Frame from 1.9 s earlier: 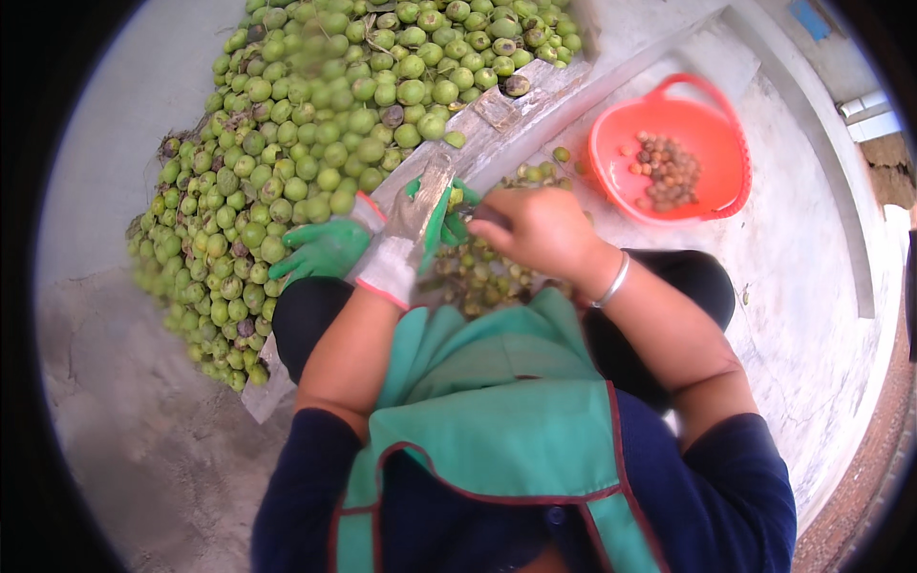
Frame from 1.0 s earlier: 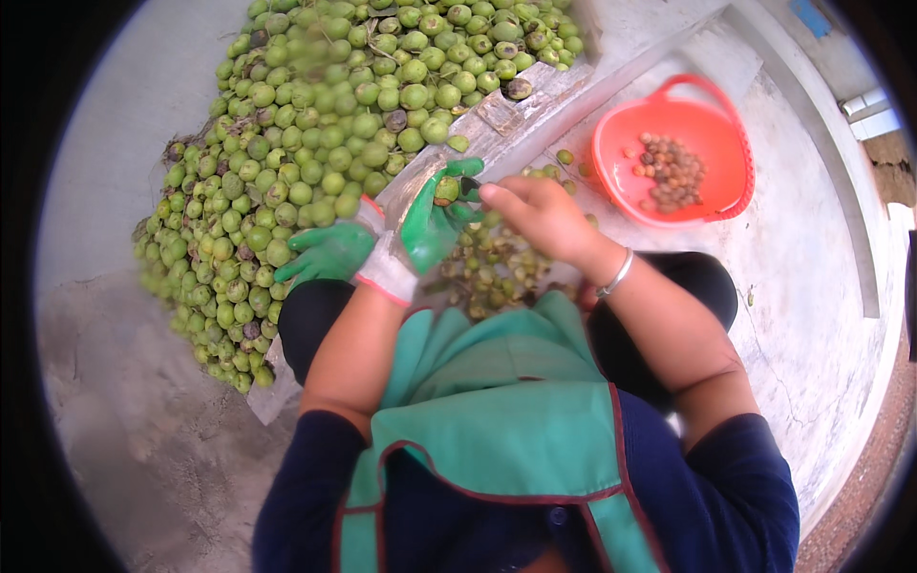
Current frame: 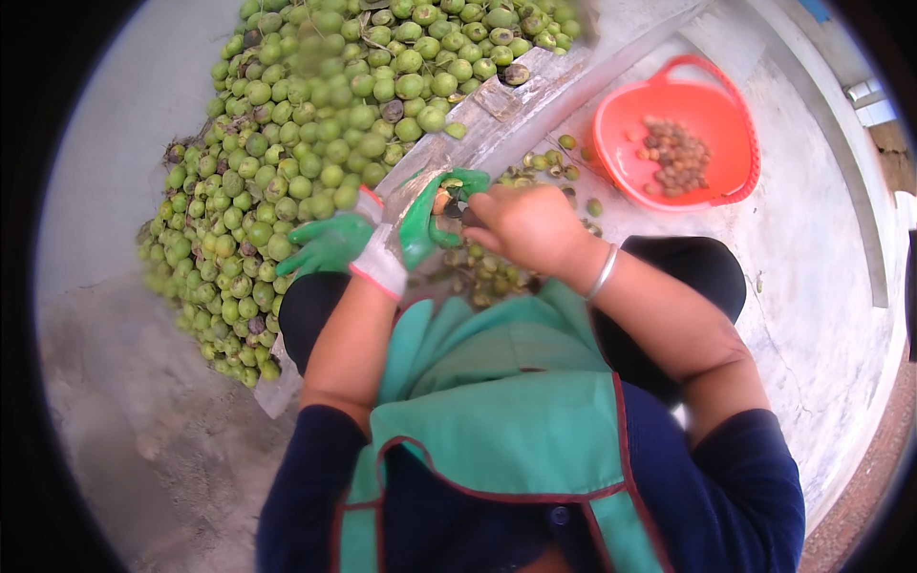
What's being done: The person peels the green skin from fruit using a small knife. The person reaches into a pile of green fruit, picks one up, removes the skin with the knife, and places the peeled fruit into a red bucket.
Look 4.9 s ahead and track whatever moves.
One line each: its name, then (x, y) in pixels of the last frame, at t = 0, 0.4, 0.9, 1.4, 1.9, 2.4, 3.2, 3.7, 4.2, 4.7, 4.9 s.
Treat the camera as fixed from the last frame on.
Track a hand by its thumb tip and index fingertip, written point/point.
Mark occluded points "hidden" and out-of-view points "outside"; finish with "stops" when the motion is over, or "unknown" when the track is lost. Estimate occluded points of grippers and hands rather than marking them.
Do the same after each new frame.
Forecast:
small curved knife: (464, 215) (510, 167) (567, 145) (469, 108) (276, 35) (261, 50) (462, 133) (474, 147) (478, 137) (489, 149) (489, 150)
dark-skinned fruit: hidden hidden (243, 42) (243, 42) (243, 42) (244, 45) (435, 146) (453, 162) (439, 166) (463, 160) (465, 160)
left hand: (444, 179)/(466, 179) (454, 173)/(467, 167) (483, 166)/(491, 164) (433, 118)/(431, 109) (256, 60)/(239, 55) (246, 61)/(236, 58) (436, 169)/(437, 138) (440, 158)/(461, 151) (422, 151)/(455, 139) (465, 185)/(460, 148) (464, 189)/(466, 151)
right hand: (467, 233)/(491, 218) (492, 194)/(521, 187) (567, 153)/(573, 140) (454, 127)/(459, 115) (268, 56)/(270, 49) (265, 63)/(259, 47) (445, 160)/(443, 143) (463, 173)/(463, 163) (468, 162)/(453, 146) (483, 173)/(478, 143) (484, 172)/(480, 144)

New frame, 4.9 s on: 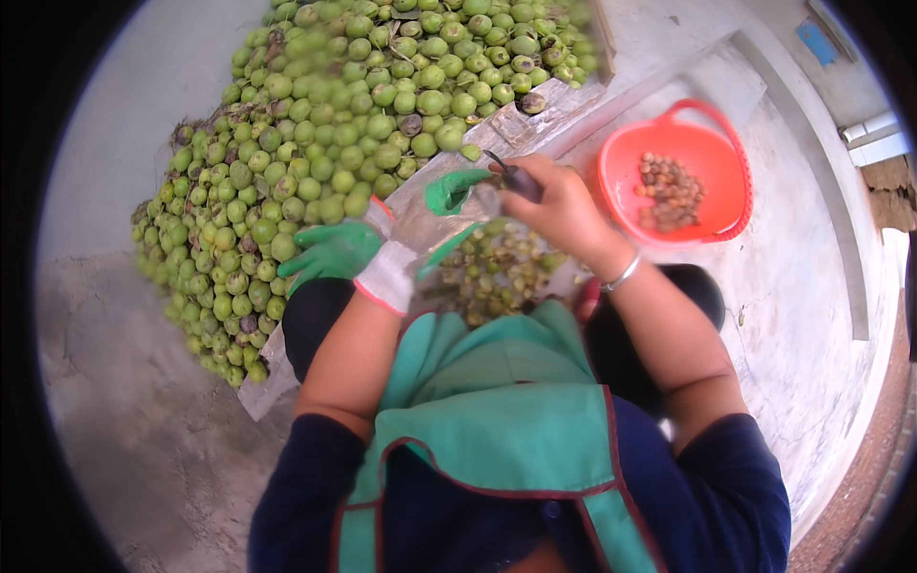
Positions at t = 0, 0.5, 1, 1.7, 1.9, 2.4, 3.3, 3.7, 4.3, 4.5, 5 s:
small curved knife: (513, 176) (530, 161) (550, 160) (519, 173) (483, 170) (355, 144) (257, 112) (317, 106) (450, 151) (479, 142) (509, 155)
dark-skinned fruit: (491, 183) (451, 172) (510, 178) hidden hidden hidden hidden hidden hidden hidden hidden
blotchy green fruit: hidden hidden hidden hidden hidden hidden hidden (304, 144) (408, 170) (446, 157) (491, 170)
left hand: (484, 210)/(487, 173) (427, 159)/(470, 165) (501, 216)/(498, 216) (511, 212)/(495, 178) (476, 209)/(458, 182) (344, 159)/(340, 146) (239, 178)/(258, 163) (280, 138)/(300, 114) (373, 125)/(404, 107) (426, 132)/(449, 117) (472, 177)/(486, 162)
right hand: (507, 197)/(505, 169) (512, 183)/(522, 162) (523, 178)/(531, 174) (510, 188)/(513, 178) (473, 185)/(473, 176) (341, 163)/(340, 152) (253, 134)/(249, 120) (301, 131)/(312, 108) (416, 182)/(438, 175) (442, 176)/(468, 149) (477, 193)/(485, 155)

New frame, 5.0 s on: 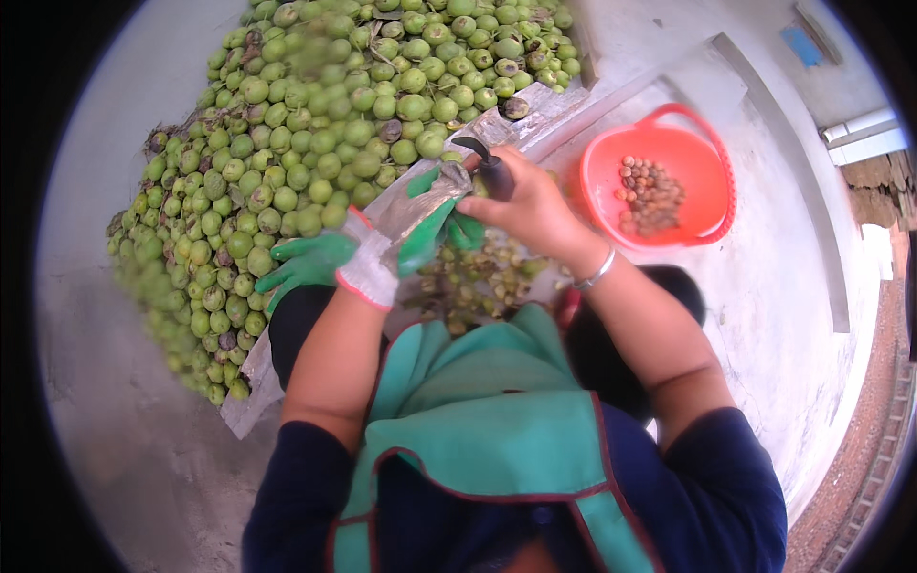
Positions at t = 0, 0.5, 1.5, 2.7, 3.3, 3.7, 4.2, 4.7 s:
small curved knife: (489, 166) (503, 161) (477, 165) hidden (571, 181) (583, 161) (411, 145) hidden
left hand: (450, 191)/(464, 172) (439, 169)/(440, 163) (426, 179)/(456, 176) (466, 208)/(465, 213) (501, 193)/(488, 174) (490, 212)/(485, 197) (364, 130)/(382, 128) (297, 156)/(311, 149)
right hand: (456, 207)/(463, 167) (479, 194)/(485, 158) (463, 189)/(459, 174) (495, 217)/(500, 213) (556, 191)/(557, 185) (568, 170)/(571, 152) (394, 131)/(404, 127) (318, 121)/(339, 113)

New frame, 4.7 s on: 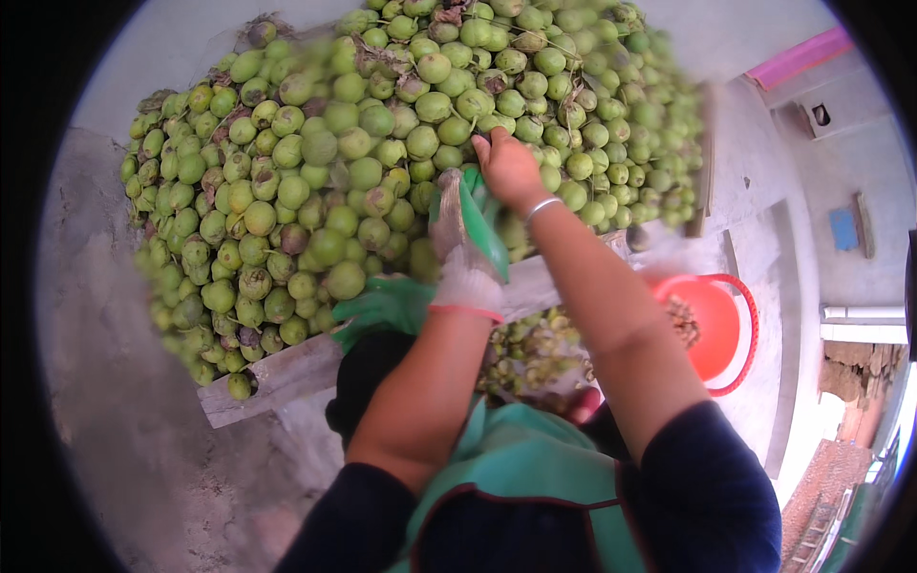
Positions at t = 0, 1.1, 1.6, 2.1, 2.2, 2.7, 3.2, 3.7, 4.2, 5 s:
small curved knife: hidden (464, 138) (516, 131) (624, 223) (634, 250) (639, 304) (639, 317) (628, 316) (592, 337) (627, 343)
yellow-green fruit: hidden hidden (456, 152) (559, 240) (574, 264) (616, 305) (618, 302) (611, 301) (605, 314) (594, 321)
left hand: (449, 174)/(455, 168) (445, 174)/(453, 171) (459, 170)/(471, 167) (548, 203)/(593, 215) (569, 231)/(607, 239) (608, 290)/(626, 294) (615, 303)/(631, 288) (613, 297)/(628, 290) (609, 306)/(623, 303) (611, 315)/(610, 299)
right hand: (474, 140)/(494, 143) (474, 154)/(478, 147) (508, 149)/(512, 156) (612, 236)/(607, 248) (622, 266)/(624, 269) (616, 316)/(629, 299) (635, 335)/(627, 318) (633, 332)/(617, 325) (591, 357)/(605, 344) (621, 357)/(622, 344)

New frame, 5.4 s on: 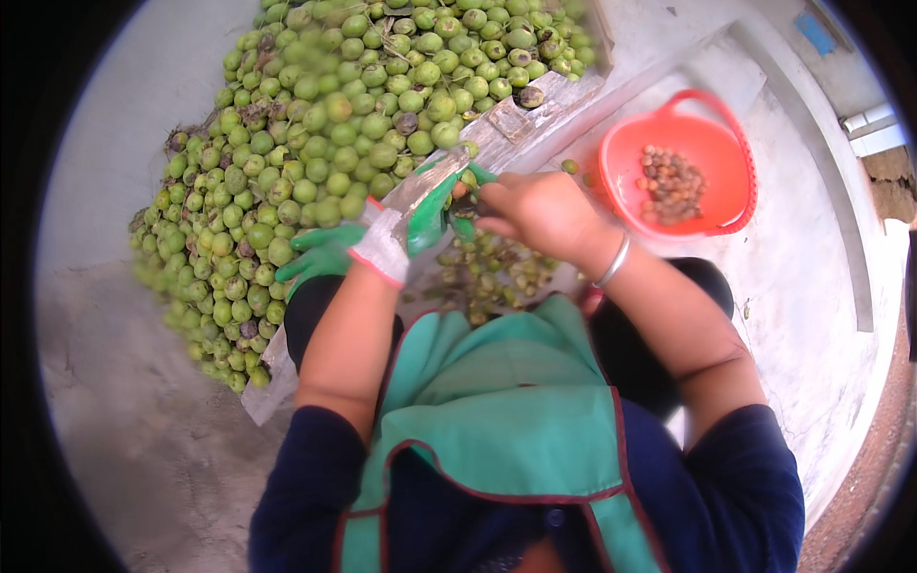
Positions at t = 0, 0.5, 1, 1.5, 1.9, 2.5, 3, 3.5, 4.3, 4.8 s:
small curved knife: (476, 208) (517, 151) (534, 147) (529, 152) (531, 150) (551, 129) (538, 147) (519, 155) (519, 160) (522, 163)
yellow-green fruit: (463, 185) (477, 196) (499, 179) (499, 178) (498, 172) (467, 149) (482, 163) (495, 174) stops
left hand: (454, 164)/(468, 166) (465, 178)/(484, 169) (483, 192)/(496, 161) (504, 194)/(504, 155) (503, 196)/(509, 152) (459, 163)/(474, 134) (500, 190)/(507, 150) (477, 170)/(478, 163) (472, 172)/(480, 153) (472, 167)/(473, 165)
right hand: (485, 222)/(504, 202) (488, 184)/(516, 167) (506, 179)/(517, 171) (501, 183)/(530, 172) (499, 180)/(527, 171) (524, 155)/(529, 151) (499, 176)/(502, 171) (490, 191)/(501, 173) (495, 184)/(505, 170) (498, 186)/(502, 171)

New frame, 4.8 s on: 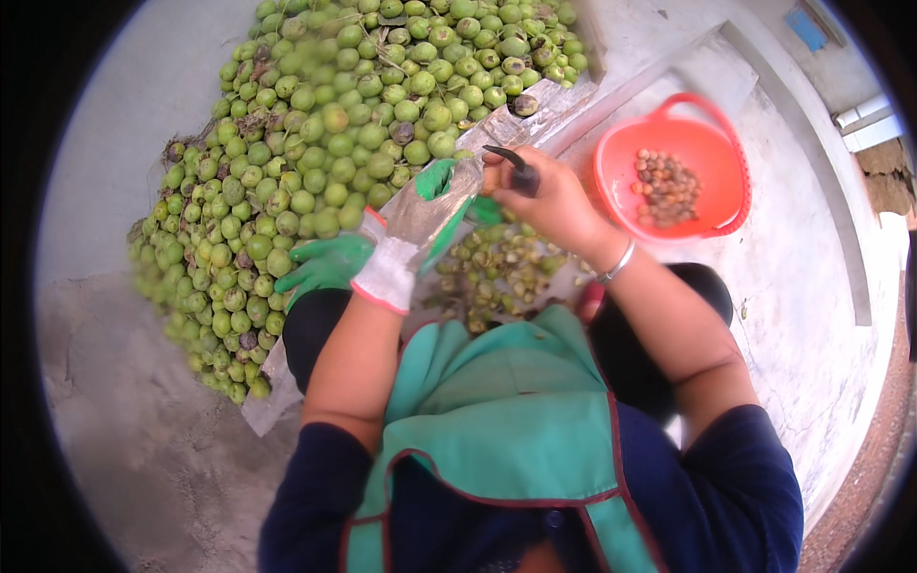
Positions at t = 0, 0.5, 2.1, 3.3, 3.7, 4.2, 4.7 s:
small curved knife: (519, 170) (512, 171) (409, 156) (362, 189) (293, 311) (242, 222) (273, 276)
left hand: (469, 176)/(469, 173) (480, 186)/(472, 173) (378, 192)/(372, 176) (261, 258)/(267, 256) (296, 321)/(280, 303) (227, 257)/(219, 243) (163, 220)/(160, 216)
right hand: (495, 194)/(499, 179) (495, 194)/(503, 175) (392, 170)/(396, 167) (341, 207)/(346, 204) (307, 305)/(275, 305) (249, 208)/(228, 215) (271, 258)/(257, 260)

